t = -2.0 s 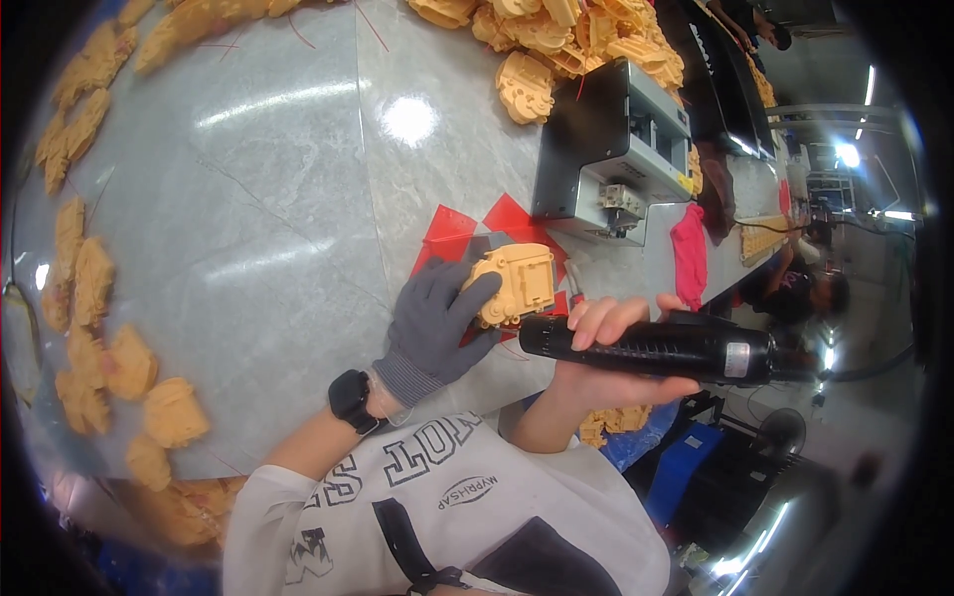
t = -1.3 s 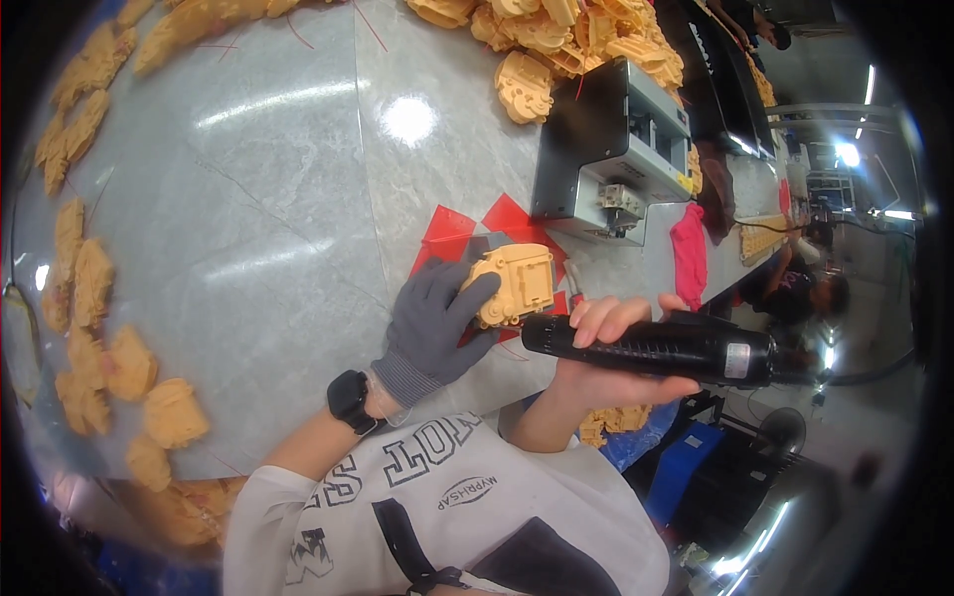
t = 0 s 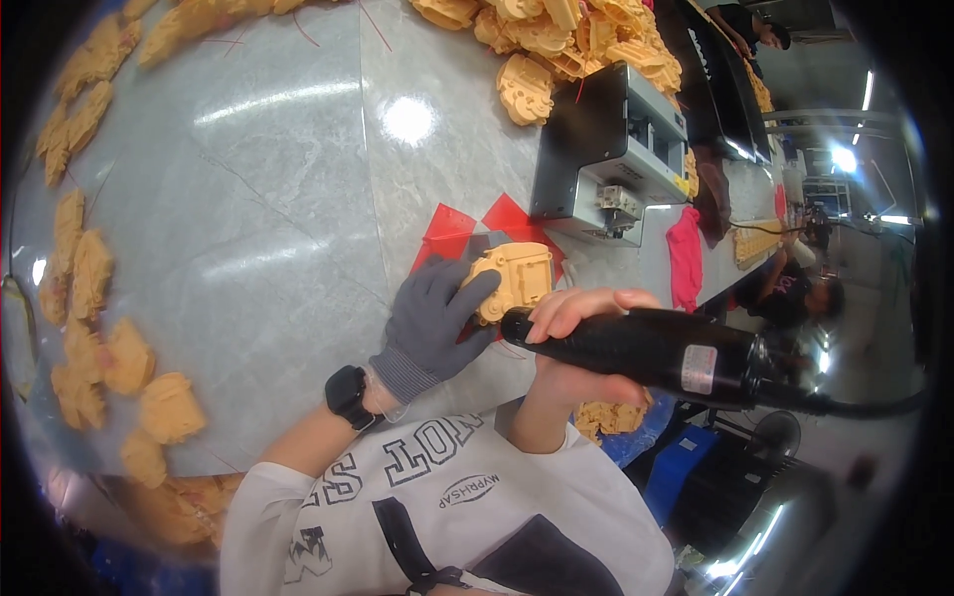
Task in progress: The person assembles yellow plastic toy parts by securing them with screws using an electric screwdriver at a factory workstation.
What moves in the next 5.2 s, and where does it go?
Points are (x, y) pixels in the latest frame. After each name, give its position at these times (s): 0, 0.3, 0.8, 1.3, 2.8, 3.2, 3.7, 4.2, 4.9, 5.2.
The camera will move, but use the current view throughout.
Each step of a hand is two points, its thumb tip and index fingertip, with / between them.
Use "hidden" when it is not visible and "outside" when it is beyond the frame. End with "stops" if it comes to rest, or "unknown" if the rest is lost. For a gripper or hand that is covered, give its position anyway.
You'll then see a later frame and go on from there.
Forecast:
black electric screwdriver: (634, 349) (624, 351) (635, 345) (663, 373) (700, 307) (652, 320) stops
left hand: (486, 327)/(492, 276) (485, 327)/(493, 275) (487, 326)/(494, 276) (484, 326)/(491, 273) (486, 332)/(489, 278) (474, 326)/(467, 300) stops
right hand: (646, 413)/(626, 287) (620, 425)/(609, 294) (654, 406)/(635, 269) (697, 436)/(707, 308) (754, 381)/(737, 253) (714, 384)/(678, 267) (714, 383)/(677, 269) (714, 376)/(675, 264) unknown

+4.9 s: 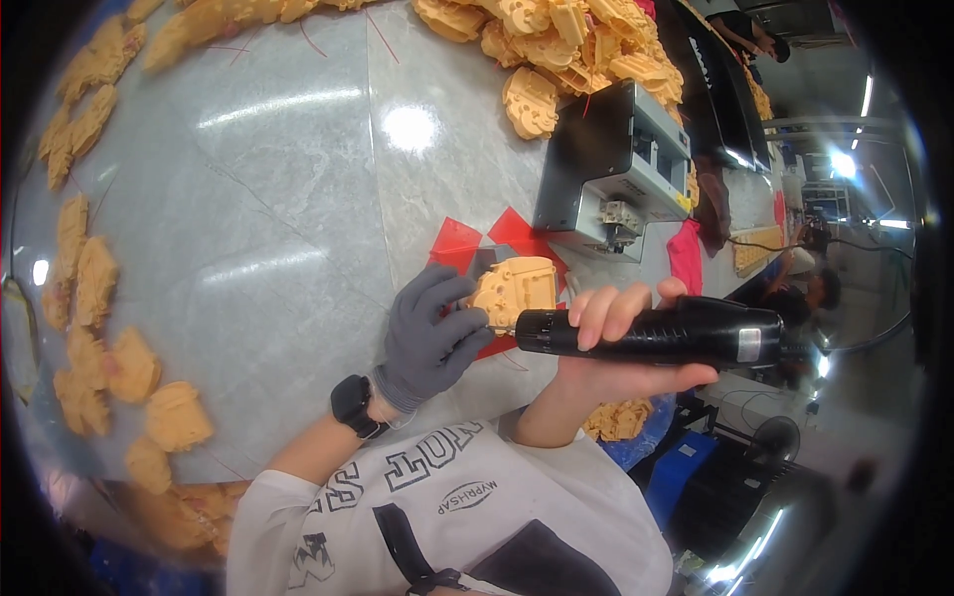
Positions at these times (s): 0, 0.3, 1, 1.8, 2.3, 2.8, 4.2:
black electric screwdriver: (650, 333) (649, 332) (645, 330) (659, 279) (652, 264) (643, 252) (770, 347)
left hand: (483, 333)/(477, 317) (480, 334)/(476, 318) (480, 333)/(477, 317) (490, 332)/(484, 277) (489, 334)/(484, 278) (481, 337)/(484, 280) (476, 333)/(486, 289)

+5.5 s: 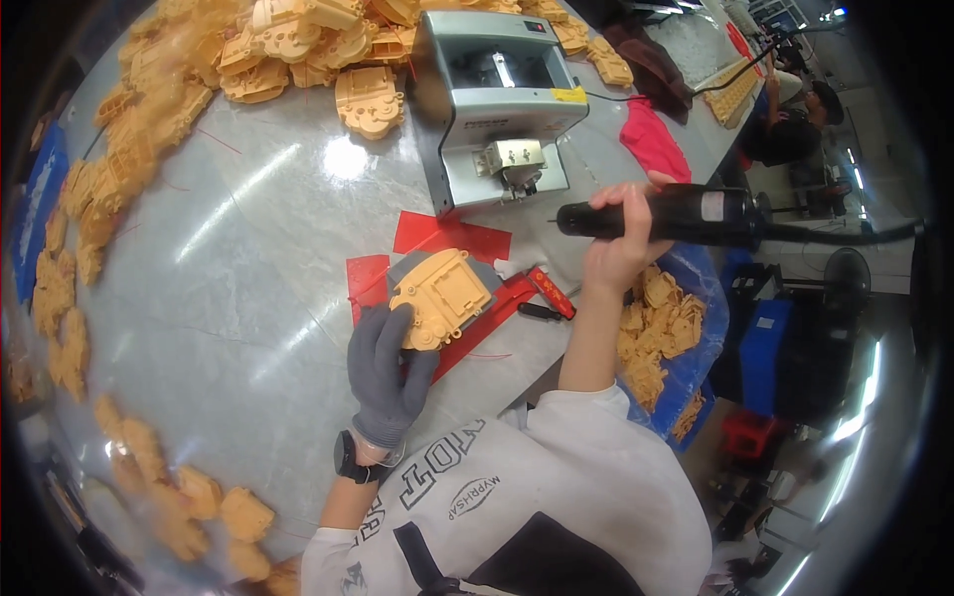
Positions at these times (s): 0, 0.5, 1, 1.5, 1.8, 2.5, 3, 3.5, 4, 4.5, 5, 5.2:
black electric screwdriver: (663, 216) (625, 158) (588, 190) (586, 203) (716, 170) (642, 122) (637, 98) (556, 57) (584, 101) (620, 120) (650, 278) (633, 252)
yellow plastic toy part: (440, 298) (436, 296) (441, 297) (440, 296) (437, 298) (441, 298) (441, 296) (439, 298) (439, 295) (446, 286) (243, 536) (228, 485)
left hand: (425, 351)/(405, 312) (421, 346)/(400, 309) (425, 346)/(404, 309) (427, 346)/(406, 309) (428, 347)/(406, 310) (428, 347)/(407, 310) (425, 345)/(404, 307) (424, 346)/(407, 307) (421, 344)/(403, 305) (457, 321)/(443, 247) (272, 529)/(210, 547) (265, 485)/(194, 491)
right hand: (623, 186)/(645, 171) (585, 131)/(605, 115) (541, 173)/(567, 153) (548, 181)/(574, 155) (743, 146)/(732, 104) (612, 95)/(625, 80) (615, 62)/(618, 53) (522, 72)/(523, 58) (555, 124)/(552, 102) (590, 146)/(601, 99) (687, 277)/(673, 213) (667, 245)/(644, 193)

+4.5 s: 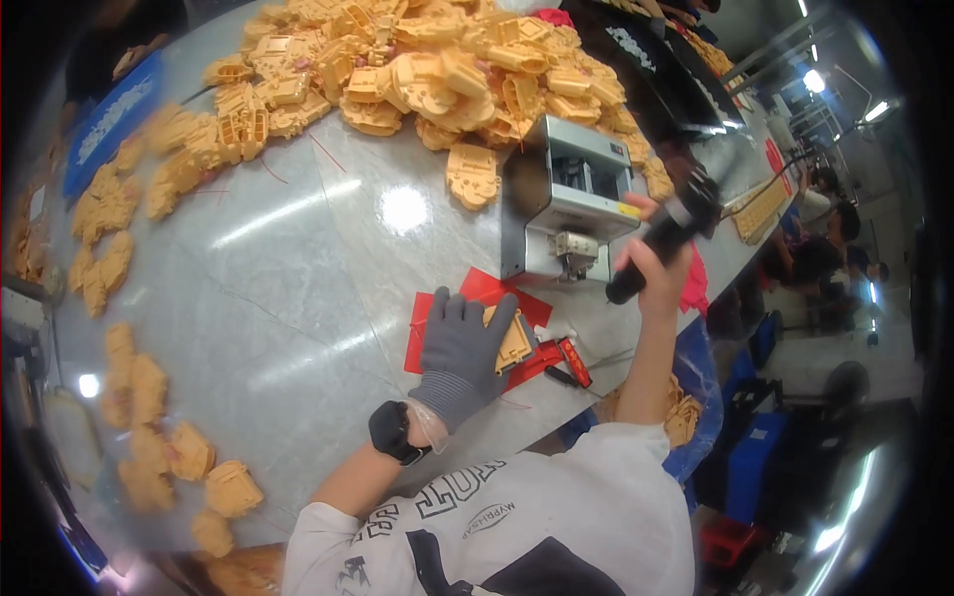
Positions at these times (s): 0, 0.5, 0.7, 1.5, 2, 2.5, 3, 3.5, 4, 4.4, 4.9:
black electric screwdriver: (665, 235) (664, 357) (655, 335) (630, 336) (594, 322) (622, 317) (621, 318) (578, 317) (622, 320) (611, 317) (640, 333)
yellow plastic toy part: (504, 335) (227, 502) (236, 450) (220, 422) hidden hidden hidden hidden hidden hidden hidden
yellow plastic toy part: (146, 387) (146, 387) (146, 387) (146, 387) (146, 387) (146, 387) (239, 539) hidden hidden hidden hidden
yellow plastic toy part: (121, 347) (121, 347) (121, 347) (121, 347) (121, 347) (150, 438) (193, 517) hidden hidden hidden hidden
yellow toy part with pink gear: (116, 399) (116, 399) (116, 399) (116, 399) (116, 399) (116, 399) (116, 399) (137, 424) (203, 533) hidden hidden
yellow plastic toy part: hidden (131, 481) (131, 481) (131, 481) (131, 481) (131, 481) (131, 481) (141, 495) (196, 566) hidden hidden
left hand: (503, 367)/(511, 303) (260, 507)/(186, 500) (273, 462)/(196, 442) (271, 380)/(235, 358) (214, 548)/(202, 548) (144, 316)/(110, 312) (195, 505)/(172, 505) (141, 434)/(110, 441) (196, 526)/(178, 531) (163, 408)/(121, 401) (134, 240)/(112, 249)
right hand: (640, 250)/(654, 217) (692, 357)/(689, 310) (681, 331)/(671, 291) (655, 325)/(648, 286) (616, 292)/(604, 275) (639, 302)/(624, 282) (633, 297)/(622, 278) (608, 285)/(589, 268) (648, 295)/(623, 274) (640, 302)/(611, 269) (668, 312)/(648, 294)

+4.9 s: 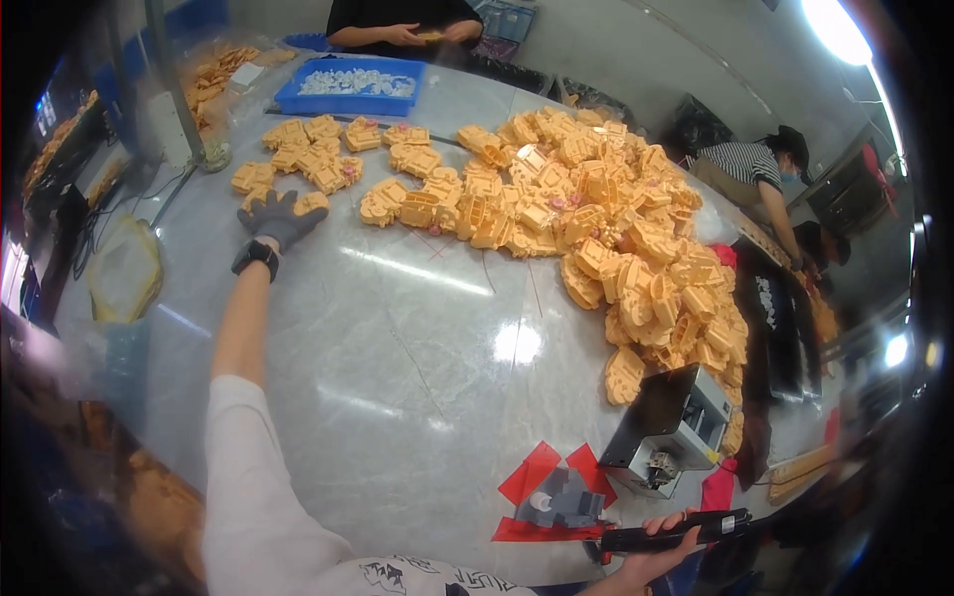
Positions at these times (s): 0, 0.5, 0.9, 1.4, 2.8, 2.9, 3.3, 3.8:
black electric screwdriver: (674, 533) (674, 526) (686, 529) (678, 529) (673, 531) (675, 533) (719, 530) (770, 533)
yellow plastic toy part: (258, 200) (423, 282) (428, 287) (428, 287) hidden hidden hidden hidden
yellow plastic toy part: (309, 204) (477, 333) (484, 365) (484, 365) (484, 365) (484, 365) hidden hidden
yellow plastic toy part: (623, 375) (623, 375) (623, 375) (623, 375) (598, 385) (581, 380) (473, 330) hidden
left hand: (323, 211)/(292, 193) (488, 362)/(475, 301) (680, 339)/(693, 304) (479, 296)/(489, 269) (583, 442)/(586, 425) (559, 427)/(555, 416) (447, 331)/(440, 330) (742, 367)/(752, 329)
right hand: (701, 525)/(693, 509) (693, 521)/(688, 499) (704, 534)/(699, 506) (692, 538)/(685, 511) (690, 545)/(685, 508) (691, 546)/(686, 511) (732, 544)/(732, 507) (786, 561)/(794, 526)

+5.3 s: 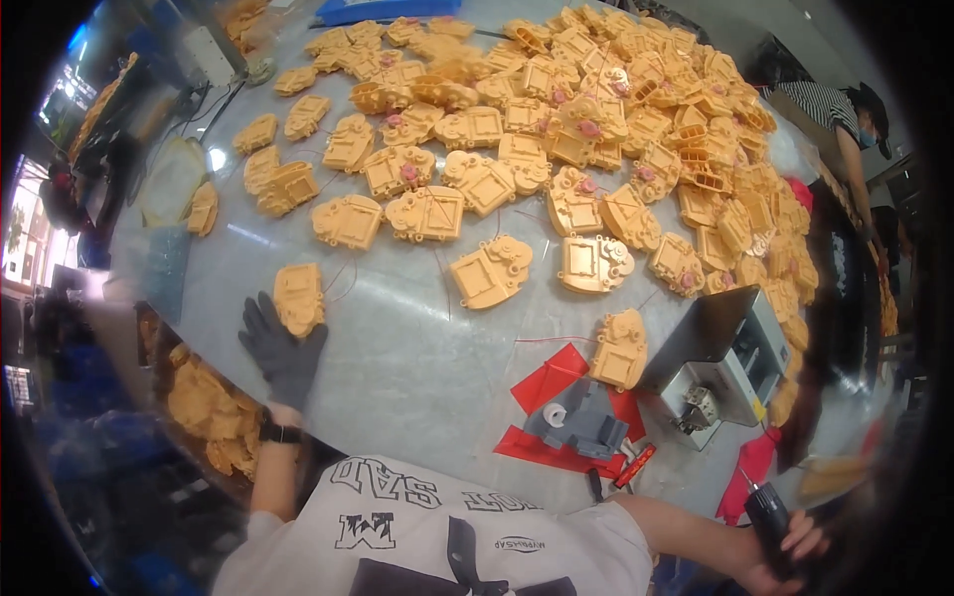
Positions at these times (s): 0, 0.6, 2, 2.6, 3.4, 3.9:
black electric screwdriver: (775, 536) (711, 552) (707, 554) (761, 462) (764, 549) (704, 465)
yellow plastic toy part: (300, 298) (593, 427) stops
left hand: (314, 327)/(268, 295) (539, 437)/(589, 426) (553, 476)/(586, 438) (537, 443)/(569, 420) (538, 433)/(564, 402) (538, 428)/(562, 399)
right hand: (798, 593)/(829, 547) (728, 580)/(751, 532) (733, 578)/(751, 533) (763, 433)/(778, 426) outside/(817, 551) (703, 448)/(719, 438)

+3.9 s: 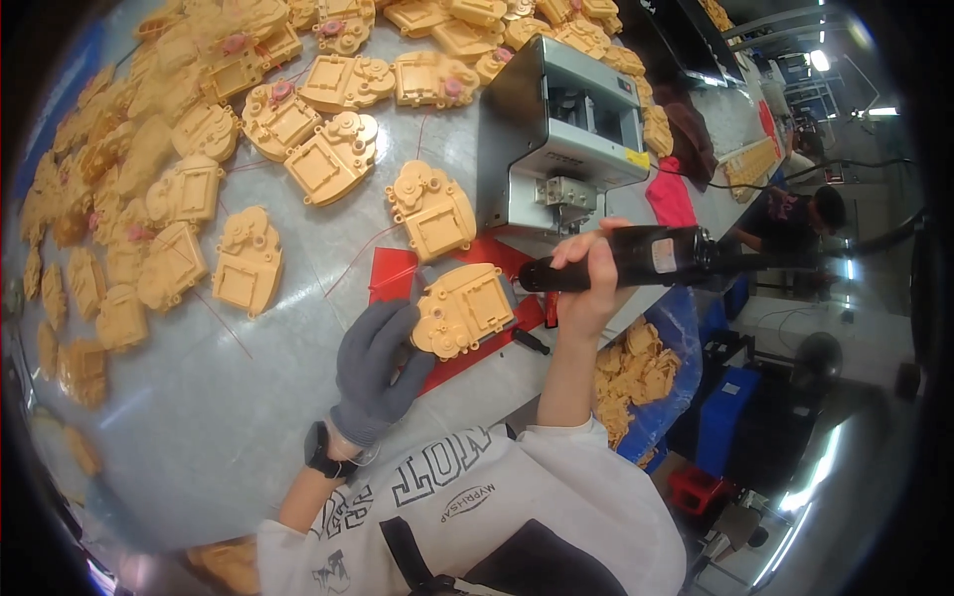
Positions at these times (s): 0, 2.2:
black electric screwdriver: (619, 261) (638, 359)
right hand: (601, 246)/(612, 220) (615, 374)/(639, 296)

